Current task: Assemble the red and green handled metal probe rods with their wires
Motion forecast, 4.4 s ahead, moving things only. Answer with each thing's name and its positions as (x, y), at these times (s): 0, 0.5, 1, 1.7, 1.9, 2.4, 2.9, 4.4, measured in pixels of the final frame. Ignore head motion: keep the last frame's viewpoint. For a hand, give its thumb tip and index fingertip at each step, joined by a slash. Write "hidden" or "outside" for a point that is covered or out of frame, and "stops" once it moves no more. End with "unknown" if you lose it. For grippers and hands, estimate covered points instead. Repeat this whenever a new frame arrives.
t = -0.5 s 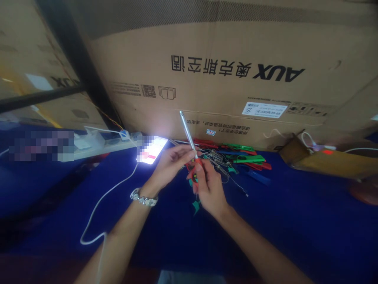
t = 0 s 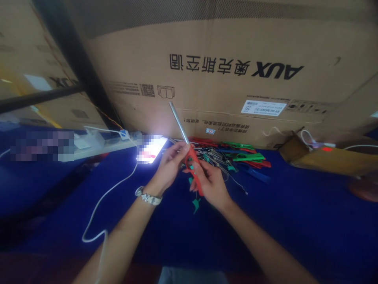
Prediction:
red-handled metal probe rod: (191, 151) (190, 152) (188, 152) (191, 151) (197, 156) (204, 165) (201, 163) (174, 163)
left hand: (193, 147)/(194, 150) (192, 146)/(196, 151) (183, 142)/(198, 149) (197, 150)/(200, 157) (202, 161)/(201, 164) (202, 170)/(200, 173) (201, 165)/(198, 172) (175, 148)/(166, 160)
right hand: (194, 163)/(187, 164) (194, 167)/(190, 167) (195, 170)/(190, 165) (192, 169)/(189, 176) (203, 162)/(203, 173) (208, 157)/(209, 170) (207, 153)/(208, 170) (195, 174)/(202, 177)

